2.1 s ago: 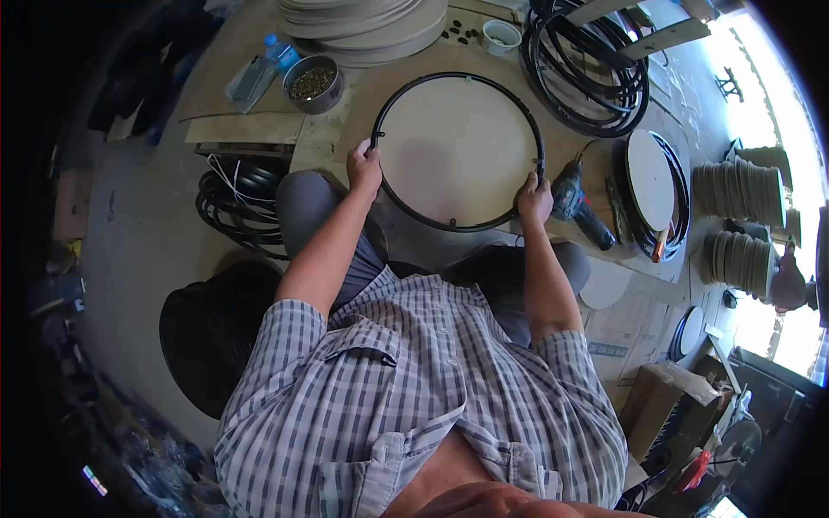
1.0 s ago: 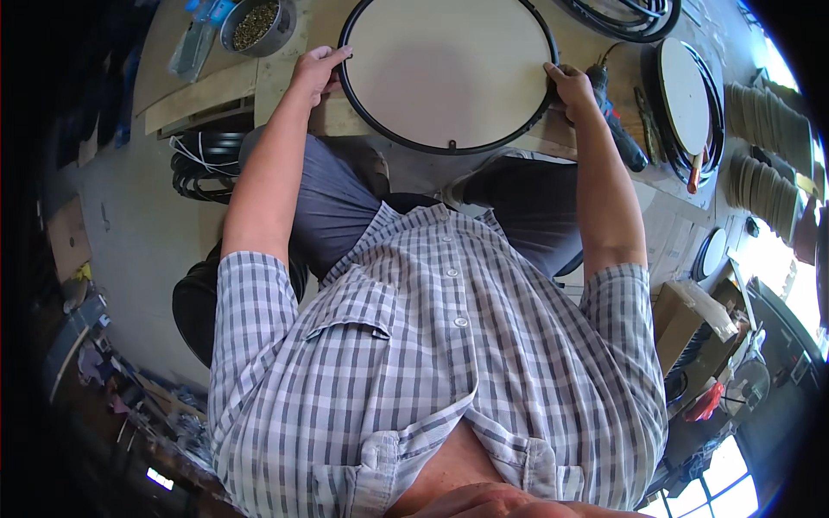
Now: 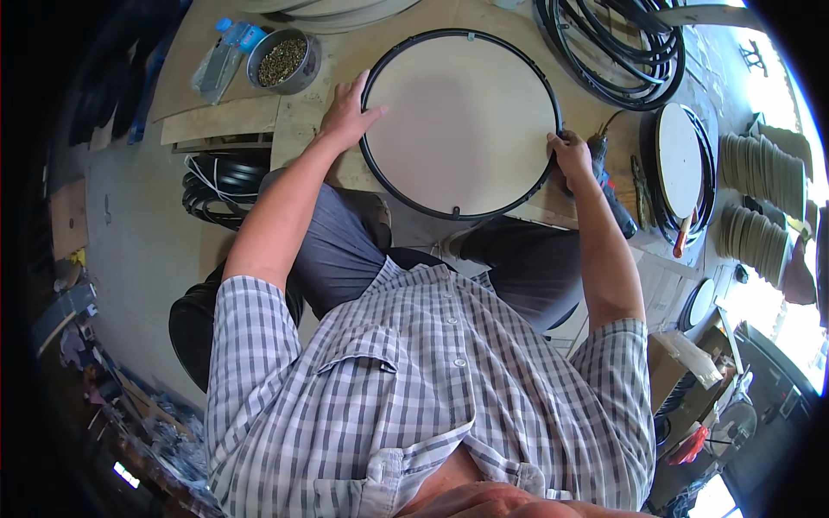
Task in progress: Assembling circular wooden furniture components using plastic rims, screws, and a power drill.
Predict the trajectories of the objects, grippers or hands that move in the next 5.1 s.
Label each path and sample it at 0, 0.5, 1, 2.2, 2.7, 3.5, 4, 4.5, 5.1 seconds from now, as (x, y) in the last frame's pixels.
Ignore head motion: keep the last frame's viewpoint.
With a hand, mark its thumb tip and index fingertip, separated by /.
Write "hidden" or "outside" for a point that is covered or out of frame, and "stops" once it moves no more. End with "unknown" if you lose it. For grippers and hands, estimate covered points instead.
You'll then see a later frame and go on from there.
left hand: (384, 107)/(365, 69) (422, 76)/(410, 36) (427, 75)/(413, 31) (443, 80)/(439, 28) (419, 66)/(425, 28) (363, 130)/(358, 141) (366, 139)/(360, 148) (365, 136)/(363, 144) (366, 127)/(363, 135)
right hand: (549, 135)/(555, 137) (531, 123)/(558, 103) (531, 121)/(556, 101) (524, 120)/(553, 100) (524, 116)/(552, 94) (542, 127)/(553, 113) (559, 119)/(554, 104) (553, 118)/(552, 112) (547, 141)/(554, 125)

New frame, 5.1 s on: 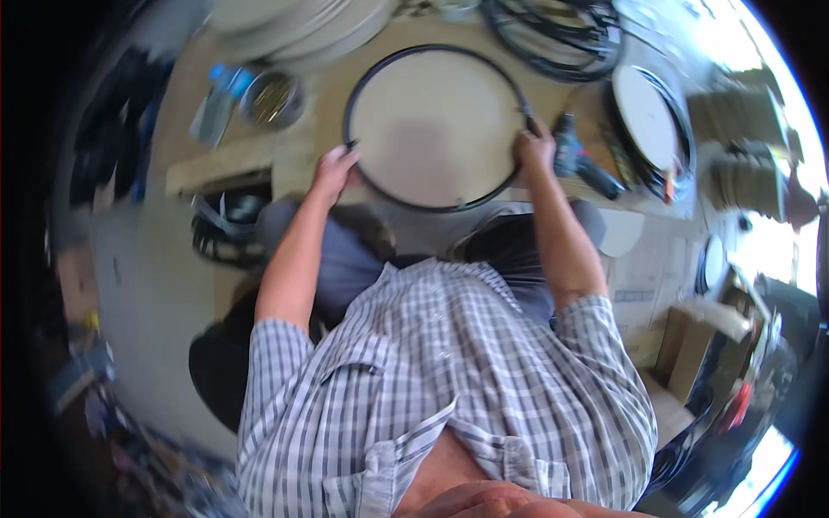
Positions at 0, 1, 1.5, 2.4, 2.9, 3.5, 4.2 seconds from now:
black plastic rim: (438, 127) outside outside hidden hidden hidden hidden
black plastic rim: hidden hidden hidden (575, 437) (610, 442) (707, 369) (449, 119)
left hand: (365, 147)/(363, 154) (404, 149)/(409, 139) (312, 211)/(314, 195) (522, 142)/(525, 140) (469, 102)/(471, 99) (495, 131)/(504, 137) (370, 112)/(366, 116)
right hand: (530, 133)/(534, 116) (710, 46)/(703, 39) (637, 53)/(630, 49) (583, 434)/(581, 440) (620, 451)/(612, 455) (710, 403)/(716, 391) (466, 197)/(460, 185)

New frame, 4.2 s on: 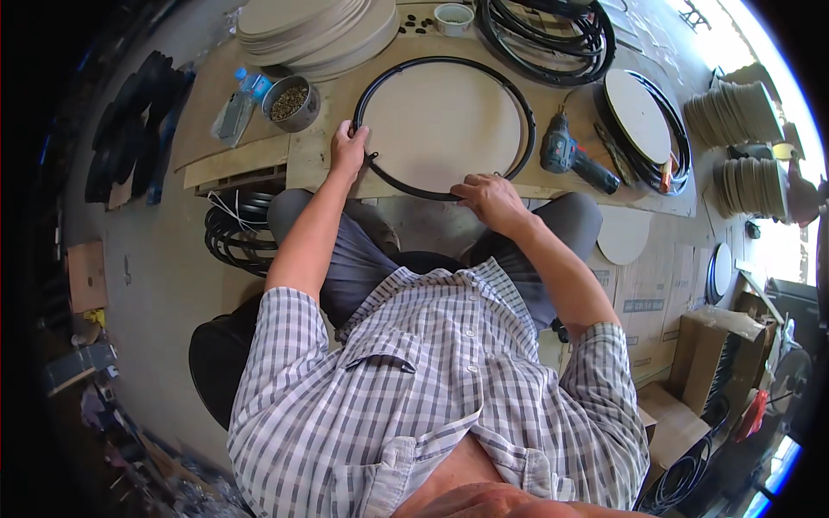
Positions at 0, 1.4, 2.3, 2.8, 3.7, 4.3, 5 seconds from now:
left hand: (366, 126)/(362, 131) (361, 138)/(347, 137) (359, 131)/(346, 131) (360, 129)/(349, 133) (360, 129)/(354, 138) (362, 140)/(354, 149) (363, 146)/(353, 151)
right hand: (464, 206)/(457, 193) (512, 136)/(525, 136) (517, 131)/(528, 132) (517, 128)/(528, 130) (521, 122)/(528, 132) (517, 111)/(525, 121) (515, 106)/(522, 115)

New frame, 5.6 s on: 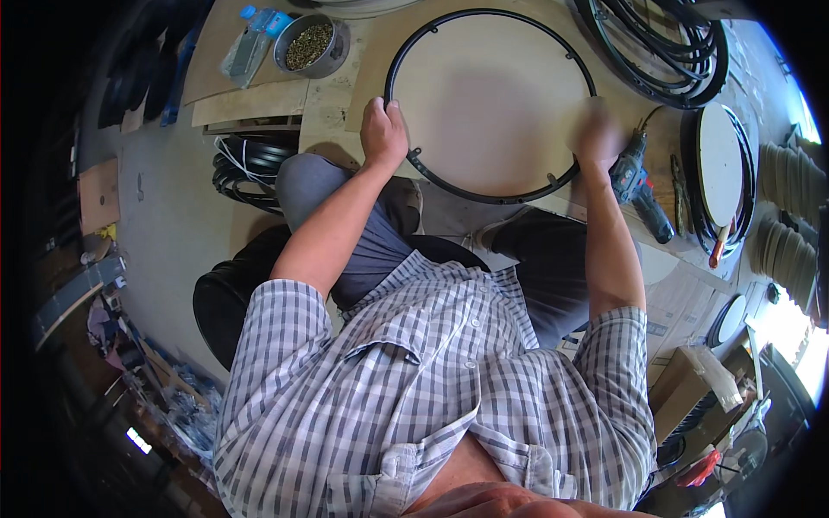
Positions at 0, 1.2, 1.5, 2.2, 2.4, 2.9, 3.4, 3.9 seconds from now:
black plastic rim: (491, 105) (634, 264) (603, 509) (537, 481) (532, 474) hidden hidden hidden
black plastic rim: hidden hidden hidden hidden hidden (543, 444) (565, 467) outside
left hand: (395, 102)/(383, 101) (547, 130)/(537, 137) (637, 235)/(636, 235) (588, 103)/(580, 103) (580, 98)/(571, 97) (522, 82)/(514, 82) (494, 65)/(487, 67) (528, 74)/(527, 78)
right hand: (590, 108)/(594, 120) (679, 350)/(666, 343) outside (541, 487)/(538, 488) (532, 479)/(529, 480) (539, 445)/(535, 448) (565, 479)/(556, 478) outside

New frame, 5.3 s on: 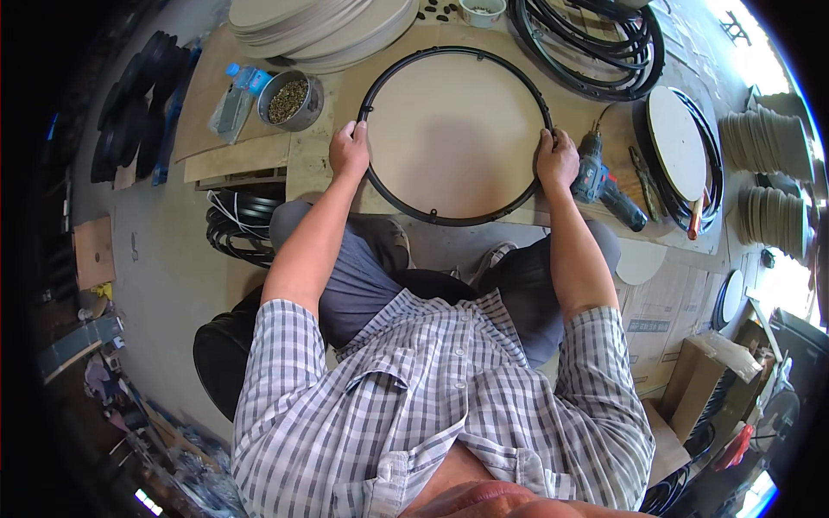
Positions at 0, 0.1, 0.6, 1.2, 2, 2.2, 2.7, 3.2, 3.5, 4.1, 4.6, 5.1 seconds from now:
black plastic rim: (455, 135) (456, 133) (458, 140) (457, 144) (459, 144) (455, 150) (458, 150) (458, 147) (453, 146) (457, 153) stops
round wooden disc: (455, 135) (455, 135) (455, 135) (455, 135) (459, 143) (454, 149) (457, 149) (457, 147) (453, 145) (457, 153) stops
blue cordless drill: (602, 181) (602, 181) (602, 181) (602, 181) (602, 181) (602, 181) (602, 181) (602, 181) (602, 181) (585, 172) (604, 182) (610, 196)
left hand: (363, 121)/(357, 129) (365, 122)/(357, 125) (367, 127)/(358, 125) (368, 129)/(360, 126) (438, 211)/(419, 216) (432, 214)/(413, 219) (435, 212)/(416, 216) (437, 215)/(418, 220) (435, 216)/(420, 221) (272, 104)/(267, 91) (275, 87)/(275, 90) (255, 85)/(258, 87)
right hand: (546, 132)/(553, 134) (547, 132)/(555, 133) (548, 134)/(554, 135) (550, 137)/(555, 138) (546, 138)/(551, 140) (541, 140)/(546, 142) (548, 153)/(545, 157) (537, 160)/(546, 166) (538, 161)/(545, 167) (602, 197)/(606, 169) (613, 203)/(619, 175) (597, 218)/(599, 220)

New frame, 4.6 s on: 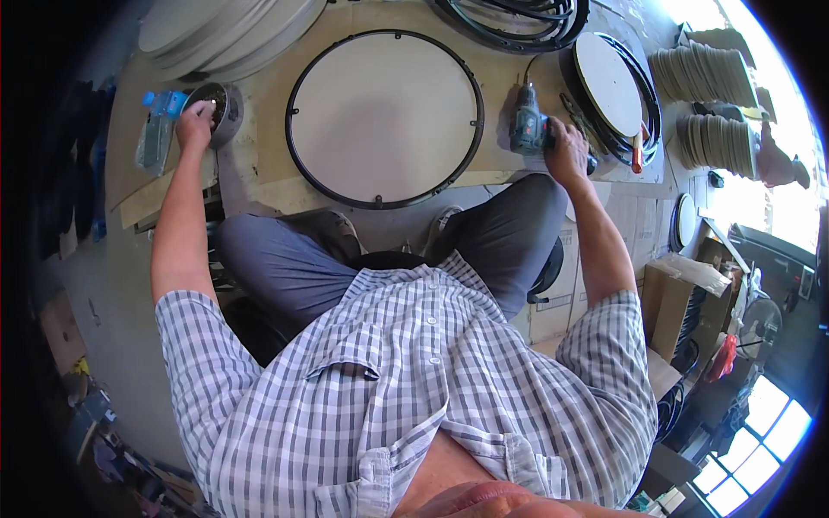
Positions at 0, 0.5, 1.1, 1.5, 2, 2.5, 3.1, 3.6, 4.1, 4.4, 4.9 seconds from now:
blue cordless drill: (538, 129) (541, 135) (536, 134) (534, 133) (540, 133) (541, 130) (504, 185) (449, 167) (427, 117) (381, 74) (377, 67)
small brass screws: (207, 107) (197, 117) (208, 112) (260, 109) (304, 113) (308, 119) (338, 127) (371, 140) (344, 121) (320, 108) (325, 105)
left hand: (211, 104)/(211, 107) (193, 105)/(195, 107) (201, 105)/(205, 101) (252, 101)/(257, 98) (300, 107)/(307, 105) (304, 115)/(310, 114) (334, 123)/(340, 122) (361, 139)/(370, 138) (339, 133)/(344, 145) (338, 139)/(332, 154) (345, 138)/(336, 156)
right hand: (550, 147)/(551, 119) (533, 158)/(535, 161) (528, 159)/(536, 166) (528, 157)/(537, 162) (535, 156)/(543, 162) (542, 152)/(547, 143) (491, 208)/(489, 193) (435, 201)/(433, 183) (416, 153)/(419, 139) (381, 104)/(393, 101) (382, 98)/(387, 88)

